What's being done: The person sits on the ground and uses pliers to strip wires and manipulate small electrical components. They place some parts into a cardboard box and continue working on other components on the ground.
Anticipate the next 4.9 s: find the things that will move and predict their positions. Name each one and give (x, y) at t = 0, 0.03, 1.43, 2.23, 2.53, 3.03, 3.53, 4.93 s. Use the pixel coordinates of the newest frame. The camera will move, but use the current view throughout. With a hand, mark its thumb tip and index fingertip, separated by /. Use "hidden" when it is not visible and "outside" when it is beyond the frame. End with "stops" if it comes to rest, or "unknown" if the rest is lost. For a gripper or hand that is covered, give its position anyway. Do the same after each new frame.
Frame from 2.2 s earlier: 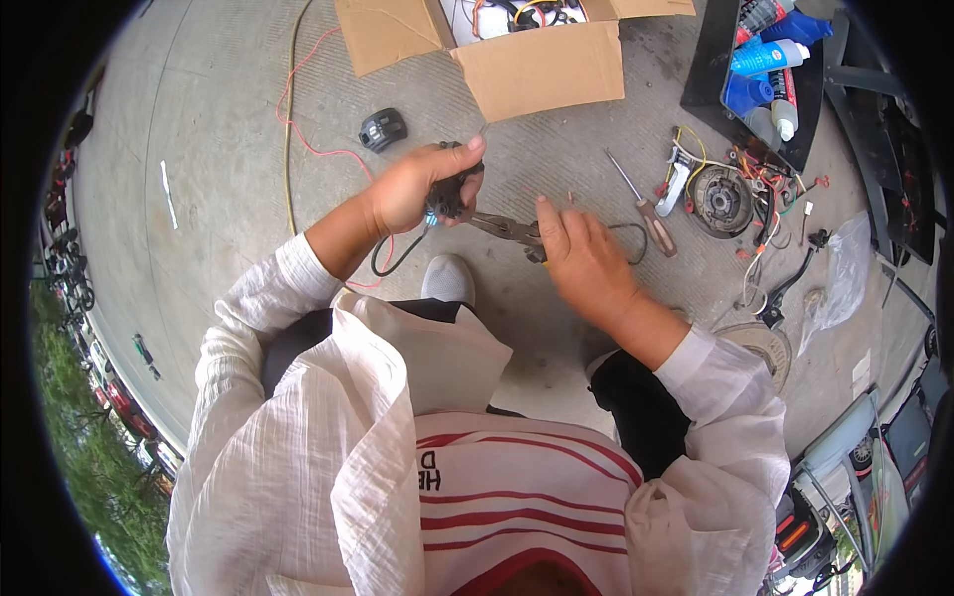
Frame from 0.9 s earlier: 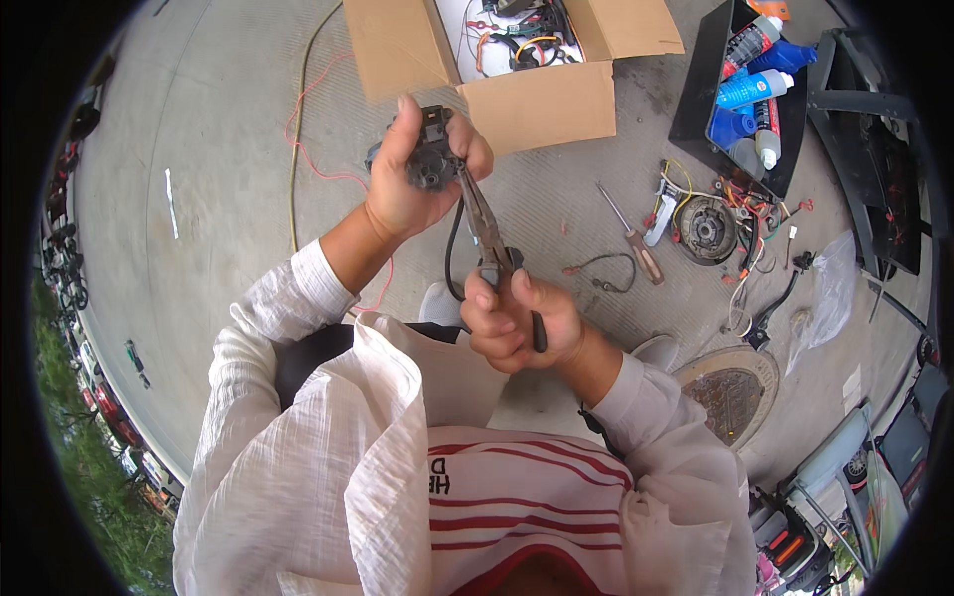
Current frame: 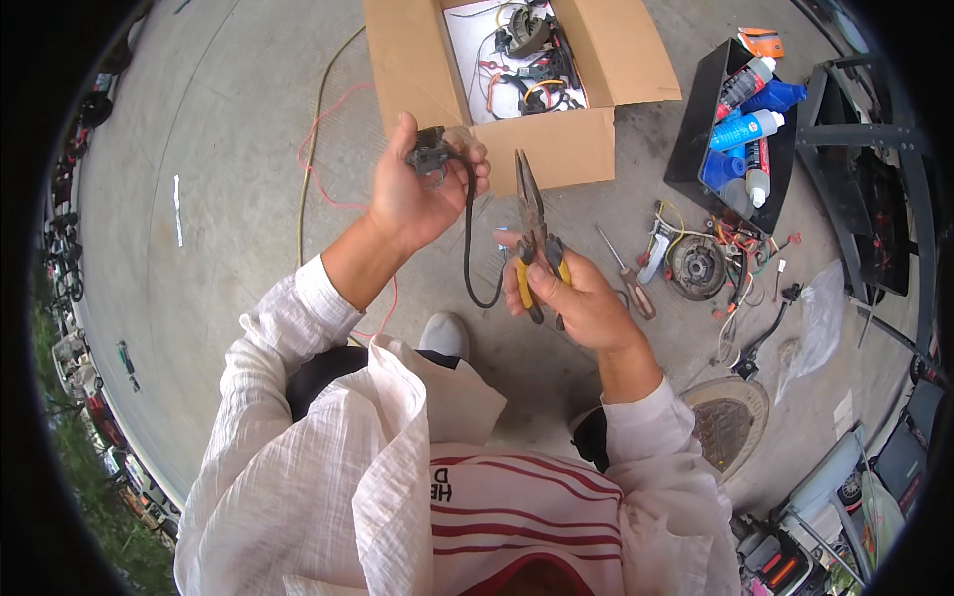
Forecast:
yellow-handled needle-nose pliers: (535, 237) (531, 238) (539, 235) (504, 296) (559, 231) (537, 225) (545, 235) (562, 239)
black switch assembly with cable and blue connector: (431, 153) (431, 155) (458, 195) (471, 198) (452, 200) (465, 201) (447, 197) (460, 217)
left hand: (404, 112)/(447, 149) (407, 111)/(447, 151) (470, 141)/(465, 152) (452, 138)/(481, 202) (435, 143)/(470, 201) (453, 147)/(491, 207) (446, 156)/(465, 194) (458, 172)/(477, 204)
right hand: (527, 267)/(504, 246) (521, 270)/(505, 243) (562, 257)/(567, 201) (521, 315)/(485, 336) (550, 248)/(522, 239) (519, 242)/(502, 247) (531, 252)/(514, 257) (542, 260)/(525, 264)

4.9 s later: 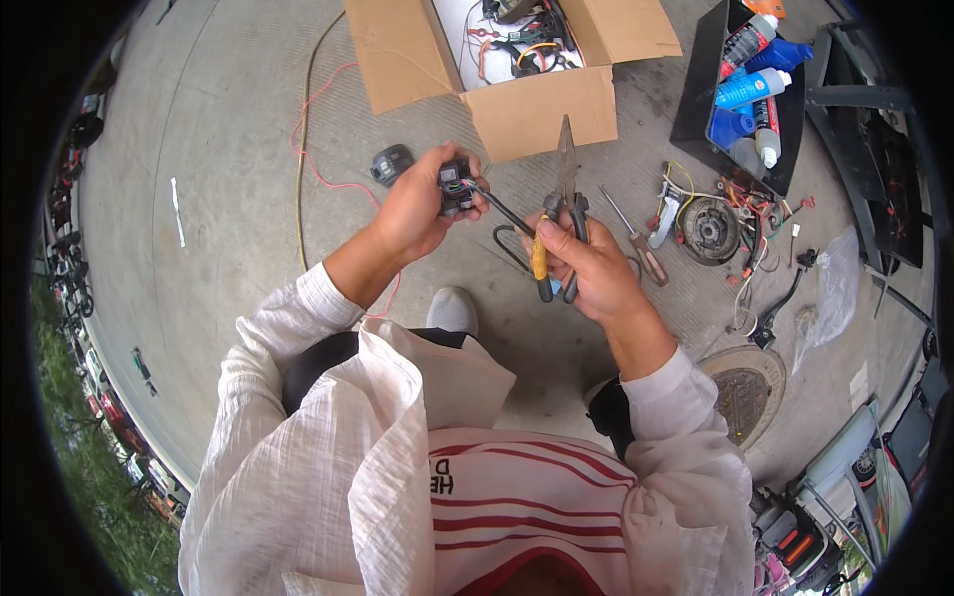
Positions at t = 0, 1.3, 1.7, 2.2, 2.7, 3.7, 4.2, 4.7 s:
yellow-handled needle-nose pliers: (565, 203) (583, 194) (564, 200) (551, 208) (535, 236) (538, 250) (508, 235) (514, 224)
black switch assembly with cable and blue connector: (455, 186) (458, 152) (461, 153) (466, 150) (465, 150) (473, 186) (460, 179) (426, 158)
left hand: (450, 140)/(472, 172) (482, 179)/(472, 138) (472, 174)/(462, 132) (484, 189)/(468, 124) (480, 197)/(470, 113) (493, 248)/(500, 161) (482, 166)/(464, 167) (372, 99)/(442, 144)
right hand: (545, 226)/(527, 231) (561, 214)/(557, 198) (549, 224)/(552, 216) (540, 229)/(537, 244) (549, 246)/(528, 268) (553, 262)/(536, 288) (523, 255)/(519, 279) (516, 248)/(512, 274)

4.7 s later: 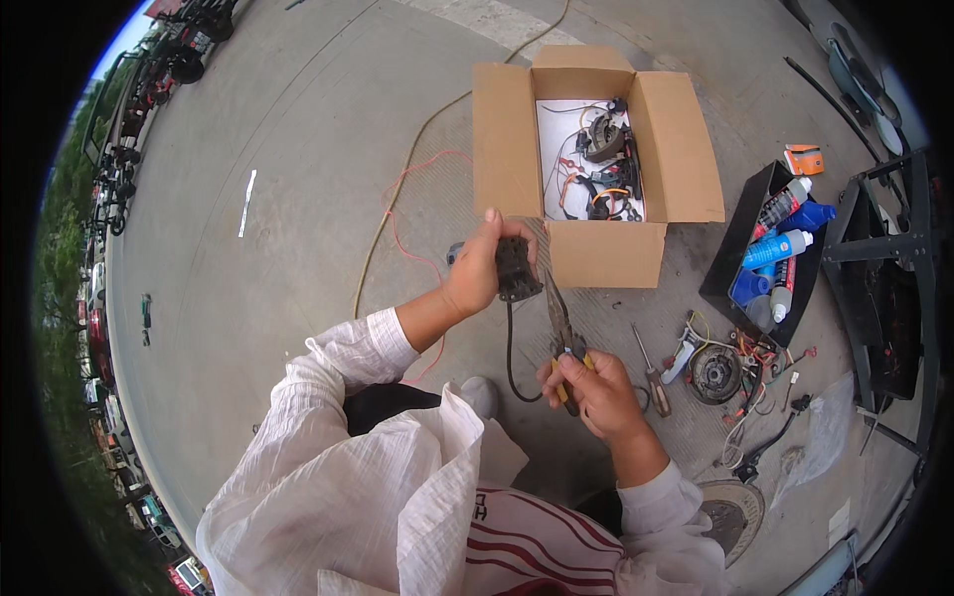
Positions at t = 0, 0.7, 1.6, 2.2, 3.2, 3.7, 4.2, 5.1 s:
yellow-handled needle-nose pliers: (565, 341) (547, 358) (559, 323) (629, 303) (717, 345) (714, 327) (719, 344) (782, 398)
black switch assembly with cable and blue connector: (516, 270) (516, 301) (516, 277) (581, 309) (664, 330) (694, 346) (700, 368) (740, 418)
left hand: (491, 207)/(529, 261) (531, 277)/(530, 284) (505, 220)/(530, 261) (571, 330)/(593, 291) (663, 347)/(672, 321) (698, 363)/(696, 324) (688, 369)/(671, 398) (721, 415)/(725, 414)
right hand: (562, 360)/(552, 380) (550, 398)/(525, 389) (552, 345)/(539, 356) (582, 336)/(596, 305) (693, 379)/(693, 354) (682, 364)/(687, 338) (691, 385)/(694, 358) (737, 436)/(753, 398)

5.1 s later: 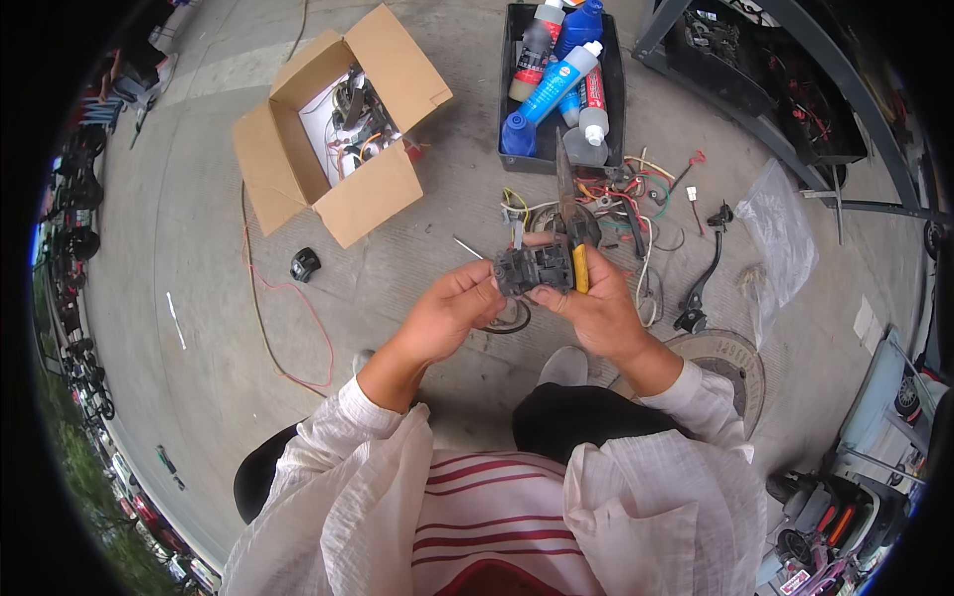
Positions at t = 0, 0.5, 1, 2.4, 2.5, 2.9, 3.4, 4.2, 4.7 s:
yellow-handled needle-nose pliers: (574, 219) (571, 222) (563, 238) (541, 340) stops
black switch assembly with cable and blue connector: (531, 270) (529, 271) (517, 260) (520, 281) (521, 286) (525, 287) (530, 290) (519, 292) (456, 232)
left hand: (494, 279)/(516, 274) (502, 289)/(521, 269) (509, 279)/(523, 295) (509, 288)/(506, 274) (511, 295)/(508, 280) (512, 299)/(509, 288) (514, 295)/(515, 283) (509, 276)/(517, 283) (436, 219)/(450, 226)
right hand: (532, 292)/(530, 241) (530, 290)/(530, 241) (553, 254)/(545, 270) (531, 259)/(503, 271) (525, 267)/(501, 276) (526, 255)/(513, 273) (539, 244)/(518, 283) (556, 246)/(535, 264) (565, 334)/(556, 327)

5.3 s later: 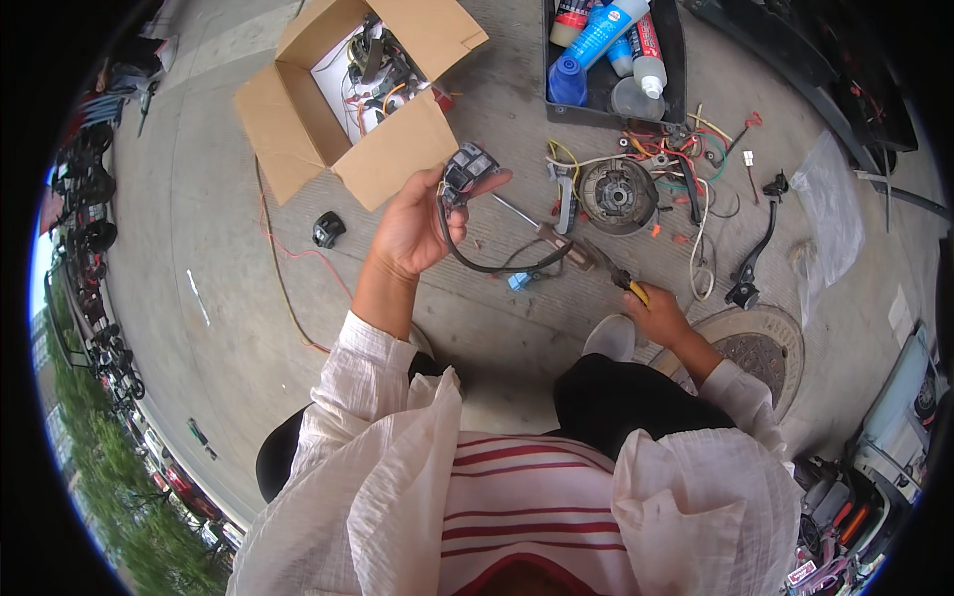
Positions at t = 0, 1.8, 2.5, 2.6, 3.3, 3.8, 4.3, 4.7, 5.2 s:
yellow-handled needle-nose pliers: (619, 276) (551, 290) (555, 276) (559, 270) (527, 240) (529, 266) (549, 248) (602, 198) (564, 212)
black switch assembly with cable and blue connector: (468, 173) (515, 229) (514, 225) (517, 221) (467, 187) (437, 184) (472, 196) (515, 222) (517, 231)
left hand: (434, 164)/(476, 153) (506, 206)/(558, 185) (494, 183)/(538, 212) (488, 181)/(535, 208) (418, 161)/(469, 156) (403, 159)/(434, 154) (430, 160)/(472, 163) (495, 182)/(516, 180) (509, 188)/(527, 197)
right hand: (624, 297)/(630, 291) (611, 281)/(595, 311) (578, 293)/(572, 297) (572, 286)/(574, 283) (559, 262)/(574, 228) (554, 295)/(547, 274) (550, 288)/(542, 275) (552, 252)/(568, 225) (551, 252)/(566, 243)

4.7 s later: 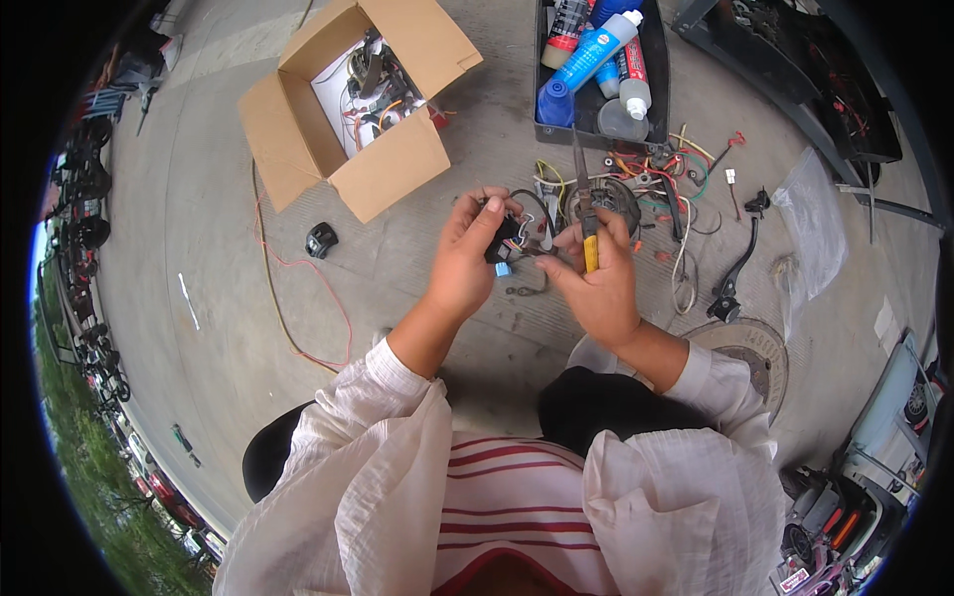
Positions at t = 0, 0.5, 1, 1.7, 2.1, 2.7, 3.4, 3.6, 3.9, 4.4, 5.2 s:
yellow-handled needle-nose pliers: (586, 213) (543, 227) (518, 259) (528, 280) (530, 271) (527, 267) (536, 247) (532, 262) (533, 275) (540, 275) (541, 277)
black switch assembly with cable and blue connector: (504, 235) (505, 244) (471, 204) (453, 220) (468, 227) (463, 220) (474, 234) (464, 221) (473, 227) (470, 230) (479, 244)
left hand: (486, 197)/(506, 196) (499, 203)/(516, 212) (451, 174)/(478, 168) (440, 187)/(469, 186) (455, 192)/(476, 193) (443, 189)/(467, 186) (462, 199)/(490, 203) (447, 187)/(478, 191) (453, 194)/(487, 198) (454, 186)/(494, 195) (470, 209)/(494, 214)
right hand: (539, 265)/(555, 240) (537, 264)/(552, 257) (526, 298)/(513, 291) (556, 318)/(530, 314) (554, 320)/(526, 312) (550, 313)/(519, 306) (567, 268)/(554, 254) (554, 305)/(530, 304) (552, 305)/(531, 314) (555, 287)/(563, 326) (539, 303)/(562, 308)

